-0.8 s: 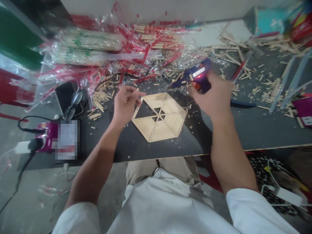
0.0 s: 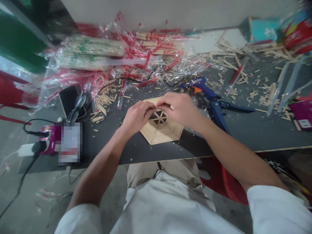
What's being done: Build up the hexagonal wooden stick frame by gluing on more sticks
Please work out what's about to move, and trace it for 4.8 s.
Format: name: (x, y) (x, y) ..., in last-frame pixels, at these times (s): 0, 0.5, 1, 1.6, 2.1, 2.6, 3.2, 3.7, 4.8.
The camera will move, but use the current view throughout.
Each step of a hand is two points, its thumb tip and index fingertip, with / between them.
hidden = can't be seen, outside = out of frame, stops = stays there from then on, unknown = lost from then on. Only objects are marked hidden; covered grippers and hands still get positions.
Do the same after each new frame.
right hand: (158, 107)/(156, 109) (159, 111)/(159, 114) (161, 112)/(157, 114) (161, 112)/(157, 113) (163, 108)/(161, 110) (161, 110)/(162, 111) (161, 111)/(162, 111) (162, 110)/(162, 111) (173, 98)/(172, 100)

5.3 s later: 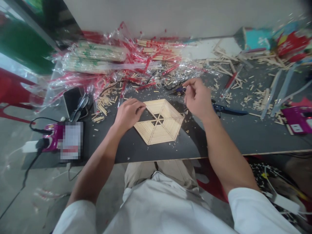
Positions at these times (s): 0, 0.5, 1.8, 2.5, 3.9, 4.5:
left hand: (143, 107)/(145, 108) (102, 101)/(101, 105) (114, 98)/(116, 99) (134, 99)/(135, 100) (126, 97)/(130, 96) (134, 100)/(137, 98)
right hand: (183, 88)/(179, 88) (185, 91)/(182, 92) (177, 91)/(175, 89) (176, 102)/(172, 105) (178, 59)/(180, 61) (170, 56)/(175, 56)

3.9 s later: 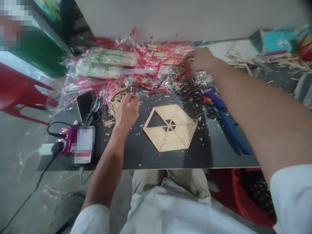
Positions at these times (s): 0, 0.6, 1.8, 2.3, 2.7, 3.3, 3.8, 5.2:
hexagonal wooden stick frame: (170, 127) (170, 127) (170, 127) (170, 127) (169, 126) (165, 117) stops
thin wooden stick: hidden (186, 56) (176, 111) (174, 115) (175, 114) (179, 111) (174, 123) (174, 121)
left hand: (137, 102)/(140, 100) (145, 105)/(147, 102) (164, 118)/(163, 121) (165, 118)/(164, 118) (162, 132)/(158, 126) (165, 139)/(159, 121) (168, 130)/(164, 121) (170, 121)/(169, 122)
right hand: (189, 62)/(191, 64) (183, 60)/(187, 60) (179, 108)/(176, 107) (175, 115)/(175, 116) (176, 112)/(178, 115) (177, 111)/(182, 113) (173, 124)/(181, 124) (180, 122)/(176, 123)

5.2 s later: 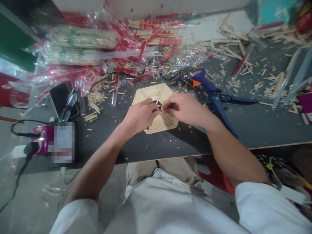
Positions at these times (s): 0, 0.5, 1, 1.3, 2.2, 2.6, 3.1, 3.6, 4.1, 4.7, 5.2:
blue cutting pliers: (220, 104) (220, 104) (220, 104) (220, 104) (220, 104) (220, 104) (220, 104) (220, 104) (220, 104) (221, 108) (235, 120)
left hand: (157, 110)/(157, 112) (157, 111)/(157, 112) (157, 111)/(157, 113) (157, 110)/(157, 113) (153, 112)/(155, 114) (151, 113)/(156, 113) (150, 116)/(154, 116) (152, 112)/(156, 111) (155, 109)/(157, 108) (153, 108)/(155, 108) (150, 106)/(153, 108)
right hand: (168, 111)/(164, 112) (163, 112)/(163, 113) (162, 113)/(162, 112) (163, 113)/(162, 112) (160, 114)/(160, 112) (160, 114)/(159, 113) (160, 115)/(158, 115) (160, 114)/(160, 112) (167, 111)/(164, 106) (216, 119)/(233, 98) (236, 129)/(240, 122)

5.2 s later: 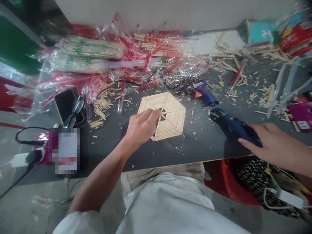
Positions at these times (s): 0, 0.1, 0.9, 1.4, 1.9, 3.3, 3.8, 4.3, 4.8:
blue cutting pliers: (235, 127) (236, 127) (180, 129) (179, 128) (176, 127) (218, 119) (236, 118) stops
thin wooden stick: (167, 113) (167, 113) (168, 115) (169, 116) (167, 115) hidden (162, 118) (163, 115) (164, 117)
left hand: (158, 114)/(160, 115) (156, 113)/(159, 114) (165, 118)/(164, 120) (166, 119)/(164, 121) (163, 117)/(164, 119) (154, 114)/(156, 116) (161, 118)/(161, 119) stops
right hand: (236, 136)/(240, 129) (237, 140)/(239, 137) (181, 143)/(178, 141) (178, 144)/(174, 137) (176, 139)/(178, 144) (216, 132)/(227, 123) (231, 128)/(249, 121) (165, 113)/(163, 117) (167, 118)/(164, 120)

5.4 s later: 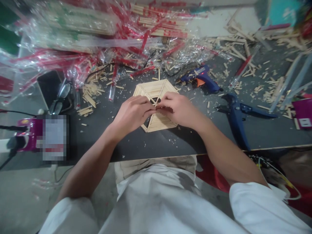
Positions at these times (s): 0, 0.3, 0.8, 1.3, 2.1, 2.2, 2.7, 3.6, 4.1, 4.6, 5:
blue cutting pliers: (236, 112) (236, 112) (236, 112) (236, 112) (236, 112) (236, 112) (236, 112) (236, 112) (235, 115) (200, 116) (168, 113)
thin wooden stick: (156, 108) (155, 108) (154, 107) (153, 107) (153, 106) (153, 106) (156, 107) (156, 104) (156, 101) stops
left hand: (154, 109)/(154, 112) (151, 109)/(152, 113) (150, 110)/(151, 114) (155, 117)/(151, 113) (155, 130)/(151, 111) (155, 129)/(151, 111) (155, 112)/(152, 110) (153, 105)/(155, 105) (153, 103)/(154, 103) (151, 102)/(156, 103) (152, 101)/(154, 109)
right hand: (158, 109)/(156, 111) (156, 110)/(156, 112) (156, 108)/(156, 110) (156, 107)/(156, 110) (157, 106)/(155, 111) (156, 105)/(155, 110) (156, 109)/(154, 112) (221, 107)/(225, 99) (234, 128)/(247, 113) (194, 134)/(194, 133) (165, 129)/(170, 133)

